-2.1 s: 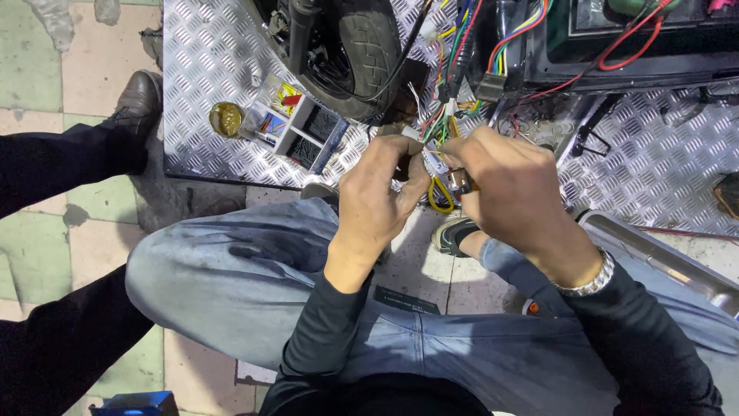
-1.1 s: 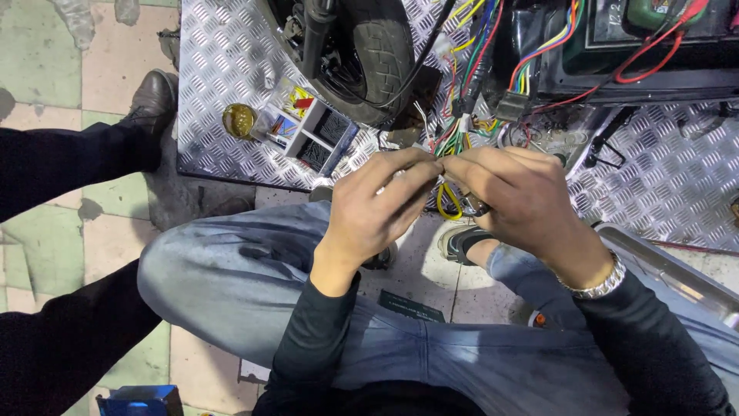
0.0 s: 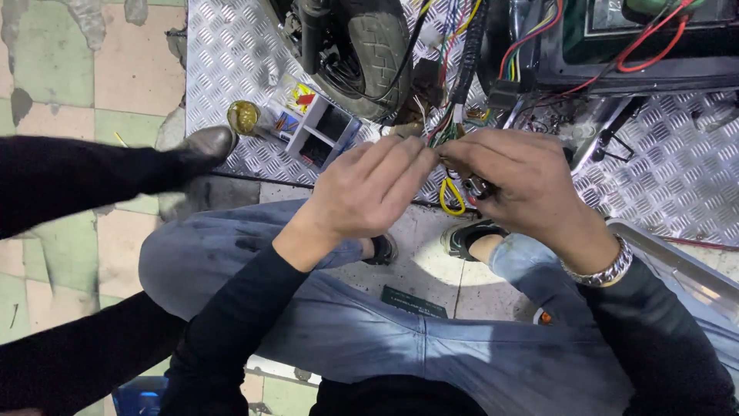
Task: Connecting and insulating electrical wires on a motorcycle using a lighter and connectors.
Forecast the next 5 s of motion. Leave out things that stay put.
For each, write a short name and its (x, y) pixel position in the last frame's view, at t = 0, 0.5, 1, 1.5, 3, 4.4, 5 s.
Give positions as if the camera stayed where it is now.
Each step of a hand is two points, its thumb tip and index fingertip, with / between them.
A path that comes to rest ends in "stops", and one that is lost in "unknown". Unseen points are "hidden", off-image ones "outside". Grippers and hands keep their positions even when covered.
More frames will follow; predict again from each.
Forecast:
orange lighter with metal top: (478, 187) (488, 182) (482, 191) (480, 218) (468, 228) (467, 245) (470, 243)
thin orange and white wires with connector: (439, 154) (447, 144) (447, 157) (447, 179) (440, 194) (447, 193) (440, 198)
left hand: (428, 159)/(438, 146) (430, 169)/(447, 147) (442, 162)/(445, 150) (436, 168)/(438, 167) (449, 181)/(446, 178) (455, 160)/(449, 159) (443, 169)/(444, 168)
right hand: (446, 168)/(447, 149) (465, 154)/(449, 148) (457, 166)/(455, 157) (450, 190)/(455, 187) (441, 201)/(445, 200) (439, 222)/(439, 217) (438, 220)/(440, 214)

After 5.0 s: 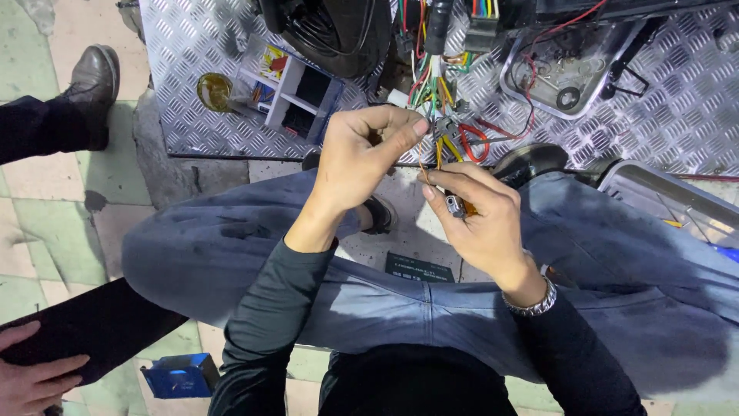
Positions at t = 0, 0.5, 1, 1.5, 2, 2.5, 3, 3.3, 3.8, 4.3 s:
orange lighter with metal top: (460, 206) (457, 178) (454, 147) (450, 111) (440, 120) (447, 117) (461, 96) (468, 94) stops
thin orange and white wires with connector: (424, 159) (419, 129) (388, 110) (386, 113) (389, 114) (391, 109) (396, 109) (392, 112) (382, 116) (388, 112)
left hand: (423, 127)/(425, 126) (412, 127)/(400, 144) (376, 118)/(383, 125) (383, 124)/(383, 110) (373, 120)/(372, 108) (390, 124)/(383, 97) (384, 124)/(380, 101) (377, 124)/(372, 107) (368, 123)/(363, 107) (380, 125)/(371, 102)
right hand: (424, 184)/(426, 178) (459, 130)/(400, 91) (454, 116)/(410, 92) (431, 103)/(408, 91) (450, 104)/(410, 97) (416, 109)/(405, 96) (426, 107)/(409, 64) (431, 108)/(414, 65) (442, 102)/(417, 71) (429, 109)/(413, 71)

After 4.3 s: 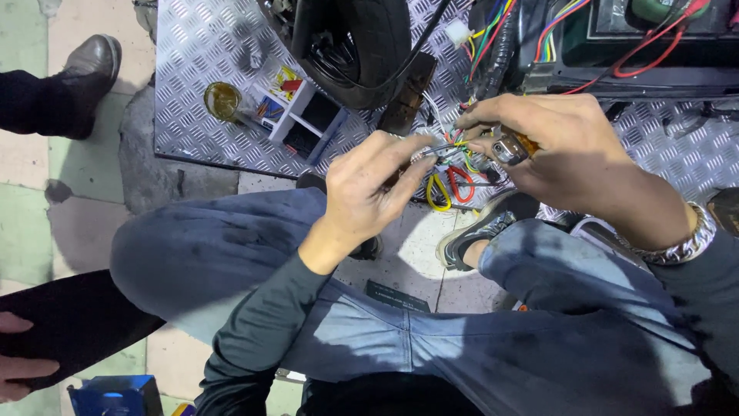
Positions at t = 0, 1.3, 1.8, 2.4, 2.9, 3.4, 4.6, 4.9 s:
orange lighter with metal top: (514, 147) (457, 190) (450, 188) (454, 199) stops
thin orange and white wires with connector: (438, 150) (438, 189) stops
left hand: (427, 161)/(426, 140) (429, 195)/(439, 189) (429, 196)/(435, 190) (431, 194)/(433, 191) stops
right hand: (475, 153)/(468, 119) (468, 170)/(443, 201) (463, 176)/(442, 211) (466, 176)/(444, 192) (462, 183)/(443, 196) (462, 184)/(441, 186) (470, 185)/(449, 179) (471, 186)/(454, 183)

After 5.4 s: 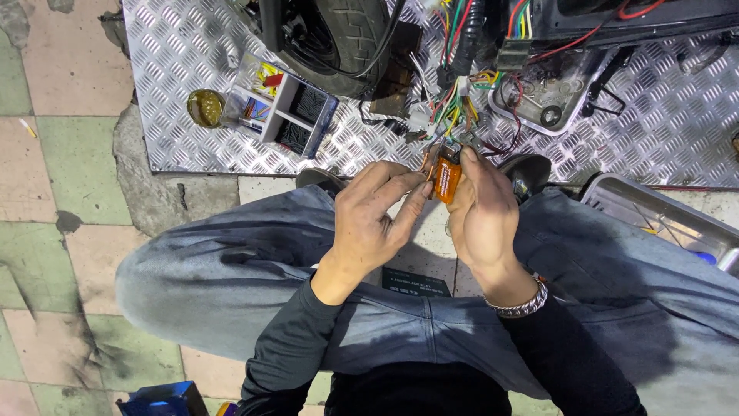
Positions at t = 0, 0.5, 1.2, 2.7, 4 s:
orange lighter with metal top: (446, 177) (445, 184) hidden (520, 124) (672, 61)
thin orange and white wires with connector: (431, 171) (429, 170) (430, 177) (459, 107) (410, 102)
left hand: (427, 182)/(427, 181) (427, 180)/(428, 178) (426, 192)/(423, 175) (472, 122)/(450, 102) (396, 81)/(396, 66)
right hand: (468, 163)/(442, 157) (459, 169)/(439, 163) (567, 345)/(569, 365) (457, 144)/(461, 115) (581, 50)/(572, 42)

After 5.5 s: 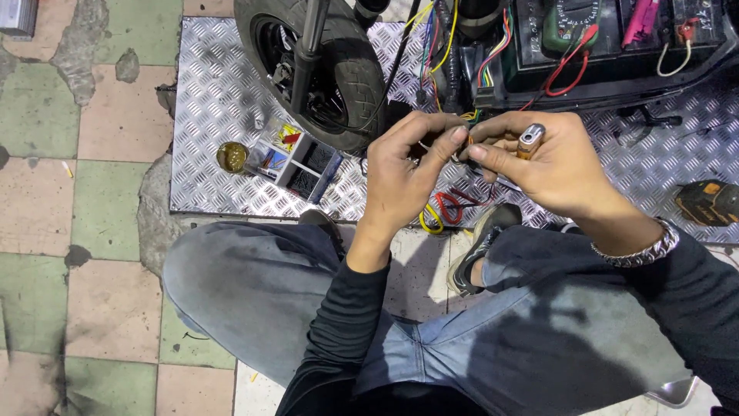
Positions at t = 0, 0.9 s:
orange lighter with metal top: (529, 142) (544, 205)
thin orange and white wires with connector: (460, 143) (448, 180)
left hand: (462, 137)/(462, 129) (443, 178)/(439, 178)
right hand: (479, 156)/(472, 143) (518, 200)/(525, 191)

